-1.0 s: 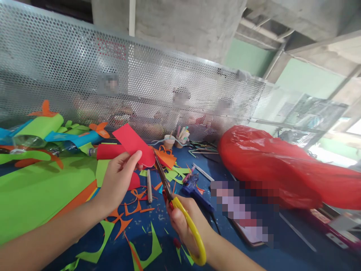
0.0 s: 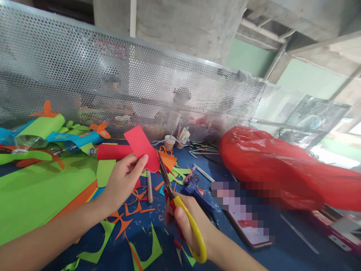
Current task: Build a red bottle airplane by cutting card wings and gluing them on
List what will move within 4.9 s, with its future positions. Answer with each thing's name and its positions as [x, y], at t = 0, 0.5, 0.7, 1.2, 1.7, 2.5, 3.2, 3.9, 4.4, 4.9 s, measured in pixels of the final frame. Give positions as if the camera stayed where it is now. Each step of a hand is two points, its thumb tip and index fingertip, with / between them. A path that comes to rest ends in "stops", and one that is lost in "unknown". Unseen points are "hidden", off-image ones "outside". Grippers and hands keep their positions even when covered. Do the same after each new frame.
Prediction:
scissors with yellow and red handles: [174, 199] [176, 196] [180, 188] [189, 177] [179, 185] [178, 197] [177, 197] [180, 188] [182, 192] [184, 189]
red card wing with rounded tip: [142, 148] [142, 149] [144, 154] [156, 186] [156, 181] [161, 182] [161, 182] [156, 175] [156, 177] [158, 181]
left hand: [148, 157]/[145, 170] [150, 158]/[148, 168] [153, 161]/[153, 162] [141, 148]/[161, 167] [161, 168]/[160, 167] [162, 168]/[160, 169] [163, 168]/[160, 169] [157, 165]/[157, 163] [158, 168]/[155, 165] [157, 171]/[155, 165]
right hand: [175, 208]/[171, 219] [174, 201]/[175, 214] [172, 188]/[175, 203] [170, 188]/[181, 186] [181, 182]/[168, 204] [175, 195]/[171, 214] [172, 194]/[174, 213] [188, 174]/[175, 202] [163, 194]/[169, 194] [170, 189]/[173, 190]

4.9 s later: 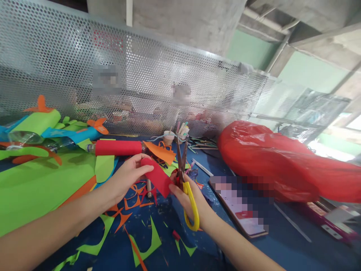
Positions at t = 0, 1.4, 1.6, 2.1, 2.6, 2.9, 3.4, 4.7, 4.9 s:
scissors with yellow and red handles: [183, 183] [180, 180] [180, 180] [188, 178] [169, 194] [170, 200] [170, 207] stops
red card wing with rounded tip: [157, 176] [155, 150] [155, 150] [158, 167] [135, 148] [144, 161] [148, 192] [151, 194] [151, 194]
left hand: [156, 166]/[154, 160] [150, 157]/[147, 155] [151, 158]/[147, 157] [149, 161]/[148, 158] [135, 152]/[132, 153] [145, 166]/[143, 163] [149, 195]/[148, 190] [150, 198]/[152, 192] [151, 197]/[152, 192]
right hand: [169, 183]/[172, 185] [175, 177]/[169, 187] [174, 177]/[169, 189] [174, 172]/[175, 178] [169, 194]/[179, 200] [169, 202]/[181, 207] [164, 210]/[178, 211] [233, 197]/[224, 192] [233, 197]/[224, 192]

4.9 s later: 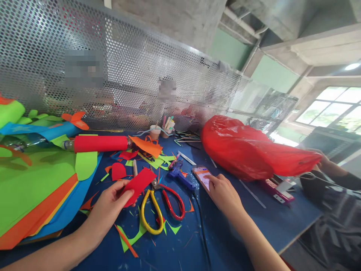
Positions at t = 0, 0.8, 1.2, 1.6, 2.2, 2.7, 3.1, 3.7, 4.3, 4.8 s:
scissors with yellow and red handles: [157, 194] [157, 194] [157, 194] [155, 192] [149, 187] stops
red card wing with rounded tip: [138, 185] [133, 182] [129, 176] [129, 174] [133, 183] [154, 188] [152, 193] [141, 235] [133, 244] [131, 246]
short red card wing: [118, 171] [118, 171] [118, 171] [118, 171] [118, 171] [118, 171] [118, 170] [117, 201] [113, 201] [114, 199]
left hand: [138, 187]/[139, 183] [138, 180]/[136, 184] [129, 168]/[130, 169] [128, 166]/[127, 167] [132, 178]/[131, 171] [121, 173]/[124, 174] [116, 176]/[117, 179] [114, 222]/[121, 223] [105, 218]/[118, 219] [104, 223]/[120, 222]
right hand: [211, 180]/[204, 178] [138, 182]/[141, 185] [152, 178]/[159, 189] [158, 197]/[168, 197] [154, 190]/[165, 190] [157, 175]/[156, 175] [152, 179]/[150, 180] [142, 207]/[137, 209] [135, 215]/[127, 220] [136, 216]/[126, 220]

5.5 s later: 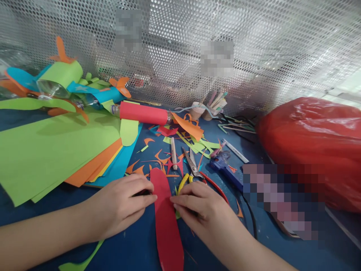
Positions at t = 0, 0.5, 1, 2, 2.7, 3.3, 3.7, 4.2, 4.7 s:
scissors with yellow and red handles: [196, 176] [196, 176] [196, 176] [196, 176] [196, 176] [196, 176] [196, 176] [197, 184] [215, 175]
red card wing with rounded tip: [169, 232] [168, 230] [168, 231] [170, 230] [171, 231] [169, 238] [174, 183] [171, 152] [164, 140]
short red card wing: [159, 179] [159, 179] [160, 180] [159, 179] [159, 179] [162, 184] [161, 188] stops
left hand: [146, 200]/[159, 201] [140, 203]/[153, 204] [146, 203]/[161, 200] [145, 202]/[160, 199] [146, 202]/[161, 198] [157, 198]/[159, 199] [182, 155]/[181, 161] [175, 153]/[170, 149] [167, 141]/[164, 139]
right hand: [177, 202]/[166, 205] [175, 203]/[164, 201] [172, 209]/[163, 202] [175, 203]/[166, 193] [170, 229]/[167, 190] [174, 220]/[172, 198] [192, 181]/[198, 179] [200, 191]/[217, 197] [213, 180]/[214, 187]

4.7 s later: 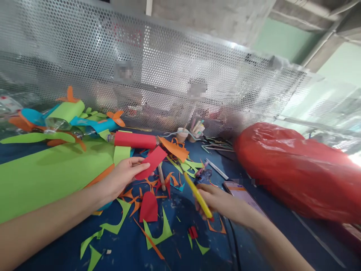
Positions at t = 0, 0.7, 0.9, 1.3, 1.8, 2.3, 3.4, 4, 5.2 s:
scissors with yellow and red handles: [193, 191] [187, 198] [185, 200] [184, 202] [183, 202] [181, 201] [181, 194] [183, 192] [183, 192]
red card wing with rounded tip: [151, 163] [155, 158] [157, 163] [158, 166] [156, 169] [153, 170] [163, 189] [160, 225] [155, 222]
short red card wing: [149, 207] [149, 207] [149, 207] [149, 207] [149, 207] [149, 207] [149, 207] [147, 205] [149, 196]
left hand: [153, 164]/[151, 162] [155, 159]/[158, 160] [159, 162]/[161, 162] [161, 167]/[160, 167] [161, 168]/[163, 169] [159, 168]/[161, 169] [162, 187]/[158, 187] [148, 195]/[151, 183] [148, 206]/[159, 190]
right hand: [192, 195]/[194, 203] [182, 211]/[185, 222] [178, 217]/[180, 217] [177, 219]/[175, 215] [176, 215]/[178, 220] [176, 214]/[186, 223] [177, 189]/[177, 182] [168, 219]/[161, 219] [167, 217]/[156, 213]

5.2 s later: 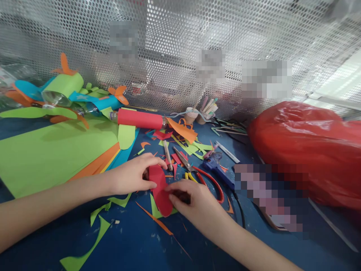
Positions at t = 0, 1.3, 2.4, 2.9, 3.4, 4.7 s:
red card wing with rounded tip: [162, 199] [164, 198] [169, 204] [172, 209] stops
short red card wing: [156, 175] [157, 178] [158, 175] [158, 166] [153, 159] [153, 162]
blue hot glue gun: [215, 168] [215, 168] [215, 168] [215, 163] [204, 169] [188, 181]
left hand: [156, 185]/[167, 170] [150, 185]/[163, 181] [158, 177]/[164, 176] [157, 170]/[163, 166] [154, 164]/[159, 151] [155, 169]/[159, 155]
right hand: [175, 196]/[164, 191] [171, 190]/[162, 188] [173, 213]/[166, 204] [216, 172]/[221, 173] [191, 176]/[200, 182] [174, 185]/[180, 203]

